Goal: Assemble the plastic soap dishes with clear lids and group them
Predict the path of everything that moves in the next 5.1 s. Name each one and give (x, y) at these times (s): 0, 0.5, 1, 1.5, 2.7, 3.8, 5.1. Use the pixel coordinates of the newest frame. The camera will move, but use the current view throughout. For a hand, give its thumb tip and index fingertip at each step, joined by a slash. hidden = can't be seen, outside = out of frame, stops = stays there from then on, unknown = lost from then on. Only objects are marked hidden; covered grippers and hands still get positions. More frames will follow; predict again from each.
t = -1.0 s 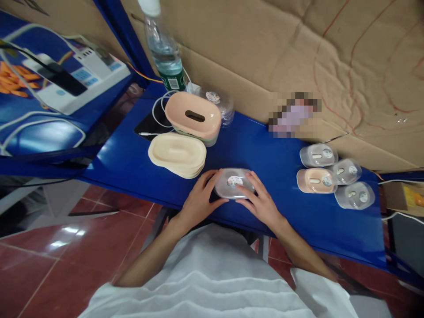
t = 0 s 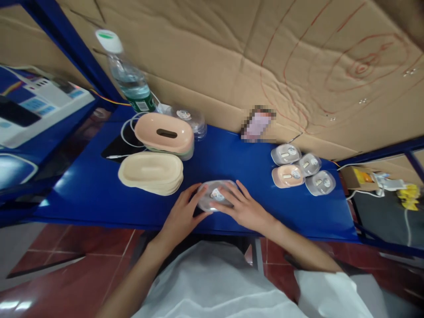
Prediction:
gray soap dish: (217, 197) (215, 197) (228, 186) (263, 162) stops
clear lid with sticker: (217, 194) (215, 194) (228, 183) (264, 160) stops
pink soap dish shell: (164, 133) (164, 133) (164, 133) (163, 134) (214, 189) (219, 196) (296, 202)
cream oval tray: (150, 170) (150, 170) (150, 170) (152, 175) (212, 191) hidden hidden
clear lid with sticker: (189, 120) (189, 120) (189, 120) (189, 120) (189, 120) (217, 193) (297, 200)
cream oval tray: hidden hidden hidden hidden (153, 170) (153, 170) (171, 179)
left hand: (207, 209)/(206, 186) (205, 208)/(207, 186) (210, 210)/(214, 189) (139, 193)/(141, 187) (203, 206)/(205, 193) (204, 211)/(199, 185) (171, 201)/(184, 198)
right hand: (229, 208)/(209, 205) (214, 212)/(204, 202) (233, 201)/(226, 190) (177, 162)/(167, 145) (214, 156)/(204, 143) (224, 212)/(216, 202) (218, 209)/(206, 197)

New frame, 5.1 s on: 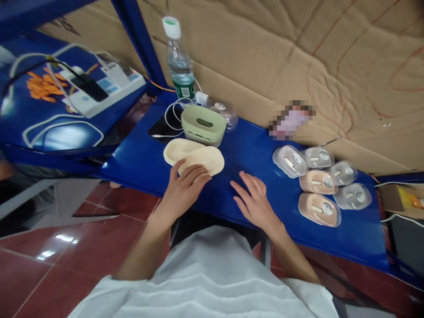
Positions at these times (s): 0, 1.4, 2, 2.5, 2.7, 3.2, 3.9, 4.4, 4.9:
green soap dish shell: (203, 123) (226, 178) (229, 180) (229, 182) (230, 184) (232, 188) (235, 194) (269, 195) (291, 190)
cream oval tray: (202, 162) (226, 180) (229, 180) (229, 182) (230, 184) hidden hidden hidden hidden
clear lid with sticker: (222, 111) (222, 111) (222, 111) (226, 116) (242, 120) (236, 186) (236, 193) (270, 194) (293, 188)
left hand: (201, 181)/(212, 181) (223, 195)/(222, 177) (224, 195)/(223, 181) (224, 195)/(223, 180) (224, 198)/(225, 179) (224, 200)/(219, 168) (224, 206)/(227, 180) (244, 203)/(250, 178) (213, 145)/(216, 136)
right hand: (239, 198)/(231, 184) (240, 197)/(231, 189) (234, 123)/(235, 114) (230, 126)/(232, 113) (241, 121)/(244, 114) (249, 208)/(247, 193) (244, 214)/(240, 198) (275, 214)/(277, 199) (241, 209)/(235, 200)

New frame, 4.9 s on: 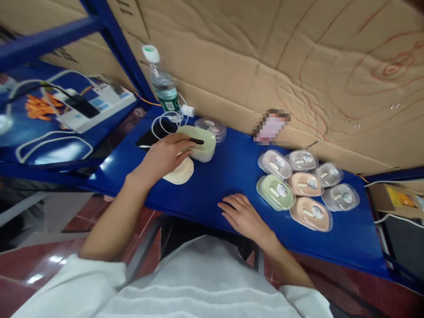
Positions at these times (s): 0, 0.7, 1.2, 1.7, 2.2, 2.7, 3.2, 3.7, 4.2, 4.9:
green soap dish shell: (198, 140) (191, 139) (190, 140) (220, 192) (210, 185) (215, 188) (219, 189) (217, 191) (217, 192) (221, 188)
cream oval tray: (179, 170) (172, 165) (183, 172) (217, 205) (214, 188) (217, 187) (220, 188) (220, 192) hidden hidden
clear lid with sticker: (211, 128) (211, 128) (211, 128) (211, 128) (211, 128) (209, 127) (228, 154) (225, 186) (218, 190) (221, 186)
left hand: (194, 152)/(197, 143) (163, 165)/(164, 147) (167, 189)/(174, 186) (210, 203)/(217, 191) (201, 202)/(206, 192) (202, 202)/(210, 194) (205, 201)/(213, 194) (204, 204)/(204, 181) (204, 204)/(204, 185) (203, 201)/(206, 187)
right hand: (224, 214)/(218, 205) (196, 152)/(192, 146) (194, 156)/(187, 148) (236, 207)/(223, 196) (215, 201)/(211, 196) (209, 129)/(212, 119) (226, 139)/(228, 130) (235, 203)/(233, 187) (229, 207)/(219, 195) (231, 185)/(229, 173)

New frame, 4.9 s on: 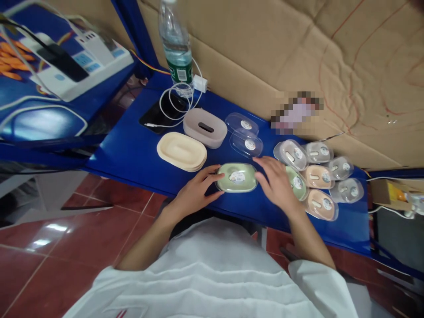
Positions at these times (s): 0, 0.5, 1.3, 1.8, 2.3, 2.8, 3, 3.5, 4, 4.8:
green soap dish shell: (237, 178) (233, 180) (302, 219) (313, 216) stops
clear lid with sticker: (237, 176) (234, 177) (303, 217) (314, 214) stops
gray soap dish shell: (205, 127) (205, 127) (205, 127) (205, 127) (205, 129) (239, 158) (242, 172) (236, 181) (235, 182) (236, 185)
cream oval tray: (182, 150) (182, 150) (195, 157) (242, 188) (238, 189) (235, 182) (227, 177) (235, 181) (235, 182) (235, 184)
clear lid with sticker: (246, 144) (246, 144) (246, 144) (246, 144) (246, 144) (246, 144) (246, 144) (246, 144) (230, 115) (250, 159)
left hand: (220, 191)/(223, 177) (219, 191)/(223, 177) (186, 172)/(192, 166) (234, 201)/(241, 201) (193, 184)/(200, 172) (225, 193)/(228, 187) (221, 189)/(224, 178) (225, 194)/(229, 185) (225, 195)/(228, 186) (224, 195)/(229, 188)
right hand: (252, 177)/(248, 164) (234, 187)/(231, 165) (296, 232)/(308, 219) (283, 219)/(294, 206) (213, 149)/(210, 134) (257, 174)/(251, 168) (253, 195)/(249, 186) (249, 174)/(245, 172) (237, 123)/(238, 108) (250, 169)/(252, 153)

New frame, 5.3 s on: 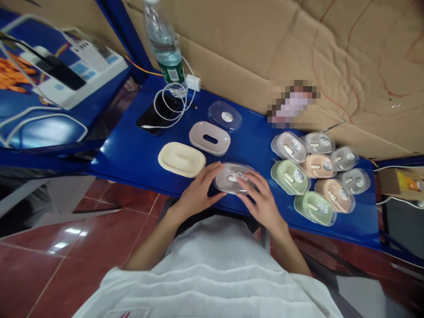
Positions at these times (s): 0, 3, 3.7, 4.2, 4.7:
gray soap dish shell: (235, 179) (365, 224) stops
clear lid with sticker: (236, 177) (366, 222) stops
gray soap dish shell: (209, 139) (209, 139) (202, 156) (195, 158) (199, 160)
cream oval tray: (182, 160) (205, 167) (185, 162) (198, 164) (202, 161)
left hand: (224, 193)/(224, 167) (198, 182)/(195, 174) (194, 172)/(175, 142) (191, 174)/(190, 158) (191, 176)/(187, 153)
right hand: (242, 196)/(237, 179) (320, 211)/(334, 198) (217, 171)/(204, 164) (211, 174)/(198, 169) (218, 127)/(223, 110)

